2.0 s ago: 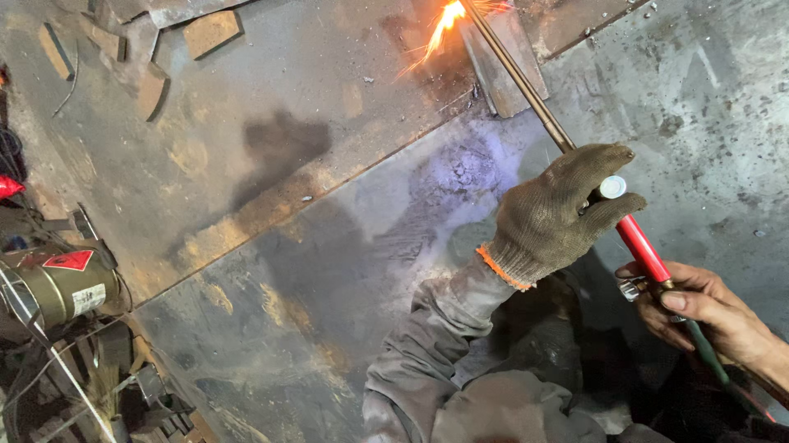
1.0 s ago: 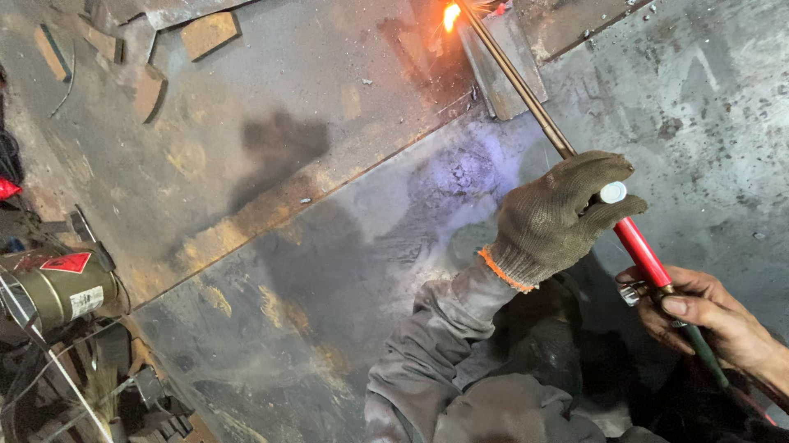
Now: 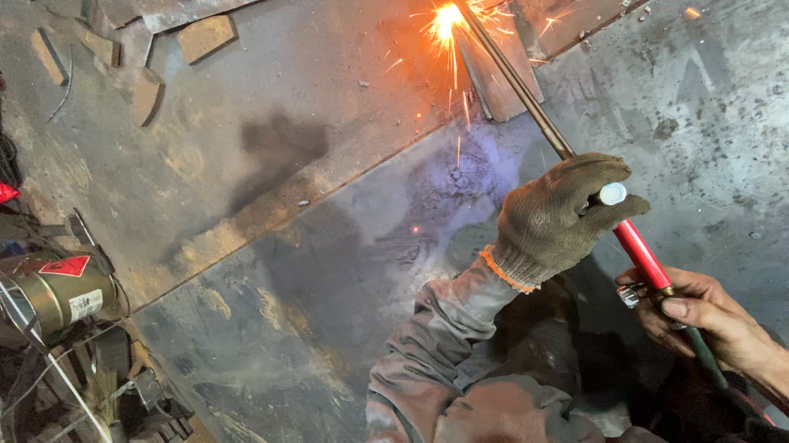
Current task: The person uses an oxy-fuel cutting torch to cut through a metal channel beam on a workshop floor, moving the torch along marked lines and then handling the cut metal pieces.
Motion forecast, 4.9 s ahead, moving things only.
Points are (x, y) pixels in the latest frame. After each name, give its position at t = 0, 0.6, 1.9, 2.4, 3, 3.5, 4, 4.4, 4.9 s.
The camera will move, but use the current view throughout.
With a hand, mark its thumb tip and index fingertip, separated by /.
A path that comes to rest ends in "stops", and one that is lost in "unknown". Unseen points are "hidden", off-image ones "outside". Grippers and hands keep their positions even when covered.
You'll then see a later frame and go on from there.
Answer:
brass cutting torch with red handle: (592, 181) (622, 178) (691, 188) (693, 198) (770, 190) outside outside (762, 178) (747, 178)
steel angle piece chalk-marked 75: hidden hidden outside outside (640, 81) (633, 90) (594, 72) (584, 14) (603, 20)
left hand: (642, 217)/(618, 182) (682, 214)/(663, 173) (774, 169)/(752, 154) (786, 126)/outside (621, 173)/(615, 154) (561, 81)/(542, 92) (603, 119)/(563, 141) (581, 89)/(552, 112) (607, 69)/(572, 95)
right hand: (665, 303)/(625, 280) (690, 314)/(647, 284) (722, 376)/(696, 323) (735, 393)/(707, 336) (744, 365)/(722, 316) (762, 372)/(728, 320) (762, 362)/(723, 305) (748, 361)/(717, 312) (730, 351)/(724, 298)

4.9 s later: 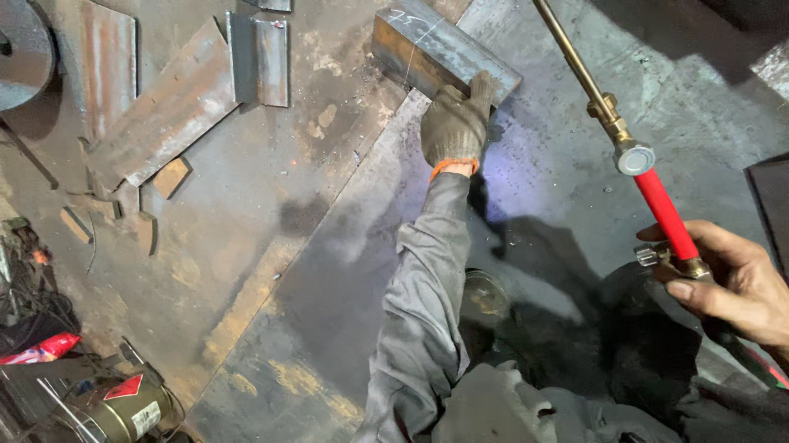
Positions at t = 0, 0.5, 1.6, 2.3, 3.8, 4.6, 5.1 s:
brass cutting torch with red handle: (614, 127) (602, 133) (613, 169) (621, 174) (607, 179) stops
steel angle piece chalk-marked 75: (444, 57) (415, 91) stops
left hand: (475, 84)/(465, 112) (516, 149)/(493, 162) (643, 206)/(691, 196) (660, 198)/(671, 158) (674, 180)/(628, 158) (634, 194)/(670, 166) (651, 191)/(660, 163)
right hand: (672, 287)/(651, 237) (672, 298)/(635, 248) (674, 304)/(677, 263) (683, 283)/(668, 280) stops

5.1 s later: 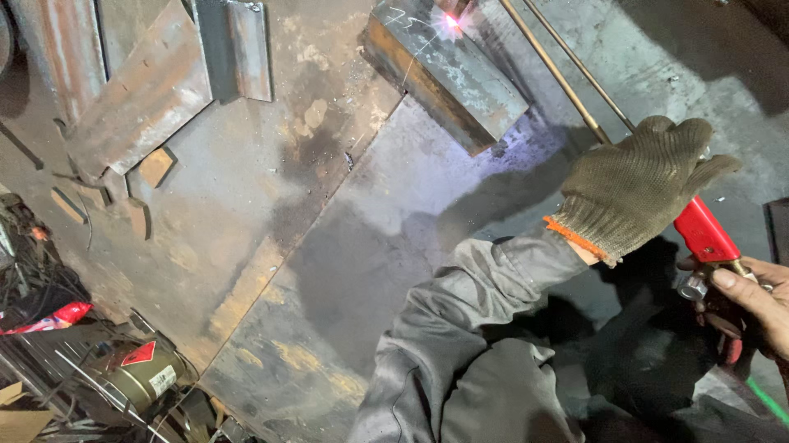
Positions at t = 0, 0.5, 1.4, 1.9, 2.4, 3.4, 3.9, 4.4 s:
left hand: (705, 186)/(721, 153) (716, 185)/(710, 154) (710, 185)/(699, 147) (688, 188)/(727, 154) (697, 187)/(729, 156) (706, 186)/(715, 152) (694, 185)/(726, 157) (673, 188)/(735, 160)

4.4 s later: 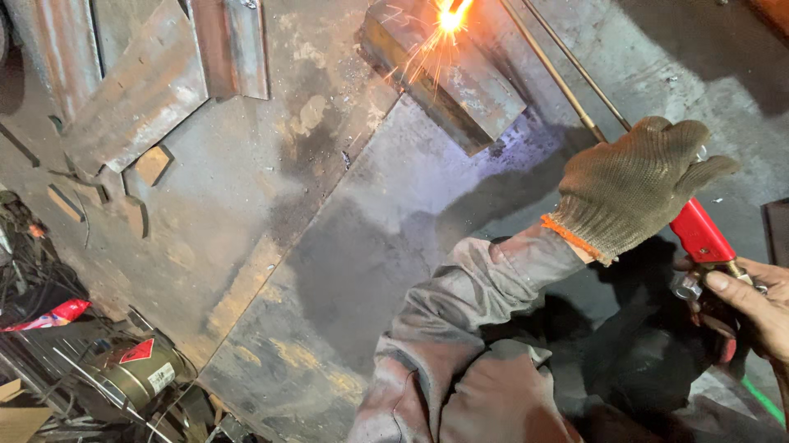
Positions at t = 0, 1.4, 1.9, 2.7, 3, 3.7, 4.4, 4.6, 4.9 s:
left hand: (672, 186)/(735, 158) (674, 186)/(724, 160) (673, 183)/(729, 153) (670, 188)/(728, 160) (671, 187)/(723, 165) (668, 190)/(720, 166) (671, 192)/(717, 170) (668, 192)/(719, 168) (670, 193)/(709, 170)

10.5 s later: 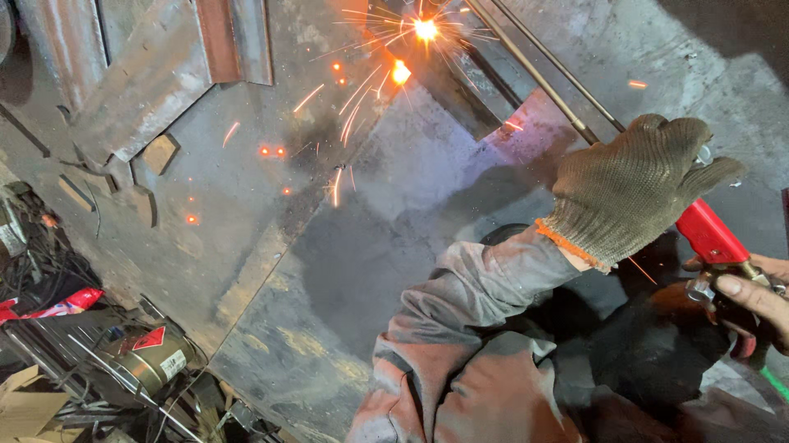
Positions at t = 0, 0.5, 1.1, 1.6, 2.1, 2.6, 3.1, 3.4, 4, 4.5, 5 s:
brass cutting torch with red handle: (641, 156) (640, 158) (641, 157) (641, 158) (649, 160) (675, 181) (466, 258) (483, 245) (552, 198) (565, 187) (563, 190)
left hand: (703, 180)/(745, 158) (697, 186)/(737, 165) (699, 186)/(736, 168) (700, 185)/(735, 168) (700, 186)/(732, 170) (690, 241)/(713, 222) (471, 307)/(449, 280) (476, 292)/(470, 261) (524, 237)/(529, 209) (534, 227)/(539, 201) (537, 231)/(541, 204)
right hand: (718, 280)/(695, 266) (720, 282)/(699, 269) (718, 281)/(696, 264) (722, 283)/(699, 266) (719, 286)/(697, 265) (720, 341)/(690, 277) (565, 339)/(556, 295) (567, 330)/(572, 286) (623, 299)/(638, 253) (639, 290)/(656, 247) (638, 292)/(654, 249)

